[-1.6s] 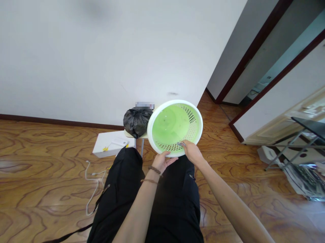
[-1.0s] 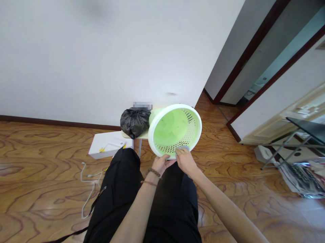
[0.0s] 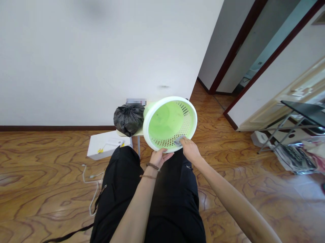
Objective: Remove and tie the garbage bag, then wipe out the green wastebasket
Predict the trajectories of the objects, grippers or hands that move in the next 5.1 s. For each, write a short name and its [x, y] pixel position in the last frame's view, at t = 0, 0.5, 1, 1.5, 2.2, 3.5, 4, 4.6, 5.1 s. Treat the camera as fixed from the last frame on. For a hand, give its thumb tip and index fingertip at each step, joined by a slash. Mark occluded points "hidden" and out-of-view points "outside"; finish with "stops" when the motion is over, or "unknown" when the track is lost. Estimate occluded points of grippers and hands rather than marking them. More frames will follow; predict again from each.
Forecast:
small gray wipe: [179, 140] [182, 135] [177, 142] [174, 143] [170, 148] [172, 144] stops
right hand: [183, 147]/[177, 143] [185, 143]/[179, 138] [182, 149]/[176, 144] [174, 148]/[173, 143] [170, 152]/[170, 148] [178, 148]/[171, 145] [178, 149]/[171, 150] [180, 147]/[176, 147] [174, 146]/[174, 147]

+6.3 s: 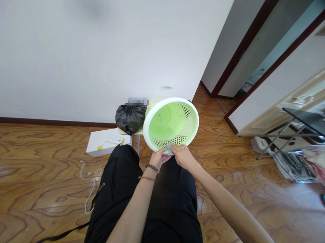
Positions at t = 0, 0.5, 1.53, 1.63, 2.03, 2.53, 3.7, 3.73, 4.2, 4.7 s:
small gray wipe: [170, 149] [172, 148] [174, 147] [174, 147] [173, 148] [170, 150] [174, 146] [176, 143] [170, 148] [169, 148]
left hand: [167, 149]/[167, 147] [162, 142]/[160, 142] [161, 144]/[160, 142] [161, 143]/[160, 142] [162, 144]/[160, 142] [162, 143]/[160, 142] [163, 142]/[162, 141] stops
right hand: [175, 153]/[170, 147] [174, 150]/[171, 145] [178, 151]/[175, 143] [178, 151]/[174, 143] [177, 152]/[174, 144] [175, 152]/[171, 145] [177, 151]/[174, 143] [178, 150]/[175, 142] [176, 152]/[173, 143] [172, 152]/[169, 145]

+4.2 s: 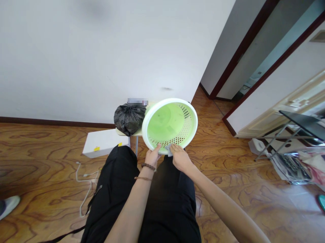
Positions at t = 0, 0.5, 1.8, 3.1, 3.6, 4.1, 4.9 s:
small gray wipe: [170, 150] [168, 150] [176, 144] [169, 150] [170, 148] [170, 147] [167, 149]

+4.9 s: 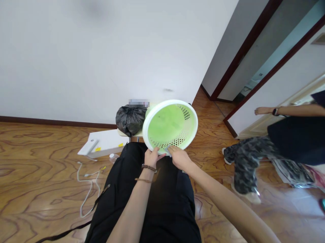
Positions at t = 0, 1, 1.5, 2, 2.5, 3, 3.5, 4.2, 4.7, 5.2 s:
small gray wipe: [168, 150] [174, 147] [172, 147] [173, 147] [172, 147] [170, 149] [170, 149] [169, 146] [169, 148] [174, 142]
right hand: [173, 153]/[170, 147] [177, 149]/[174, 147] [178, 151]/[176, 150] [177, 148]/[176, 148] [178, 147]/[170, 143] [176, 150]/[172, 151] [178, 151]/[174, 154] [173, 151]/[171, 150] [172, 151]/[172, 149] [178, 146]/[174, 144]

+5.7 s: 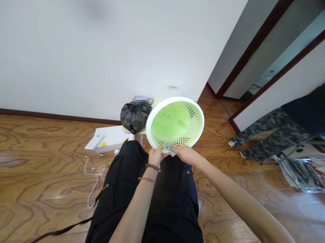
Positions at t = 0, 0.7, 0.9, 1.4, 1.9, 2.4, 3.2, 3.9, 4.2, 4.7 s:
green wastebasket: [175, 125] [171, 121] [172, 123] [172, 123] [174, 123] [174, 124] [173, 124] [172, 119] [171, 123] [169, 122]
small gray wipe: [171, 151] [183, 138] [176, 147] [178, 145] [177, 145] [173, 148] [179, 145] [171, 144] [173, 147] [178, 144]
left hand: [164, 146]/[163, 144] [165, 143]/[163, 141] [166, 144]/[163, 141] [165, 144]/[163, 141] [166, 144]/[164, 141] [166, 144]/[165, 142] [167, 145]/[164, 142] [164, 138]/[163, 138] [164, 147]/[163, 145] [165, 148]/[165, 146]
right hand: [177, 153]/[170, 149] [186, 142]/[183, 137] [180, 152]/[175, 145] [181, 147]/[178, 144] [180, 148]/[177, 144] [174, 154]/[171, 147] [180, 151]/[176, 147] [175, 146]/[170, 141] [177, 150]/[172, 144] [182, 148]/[178, 141]

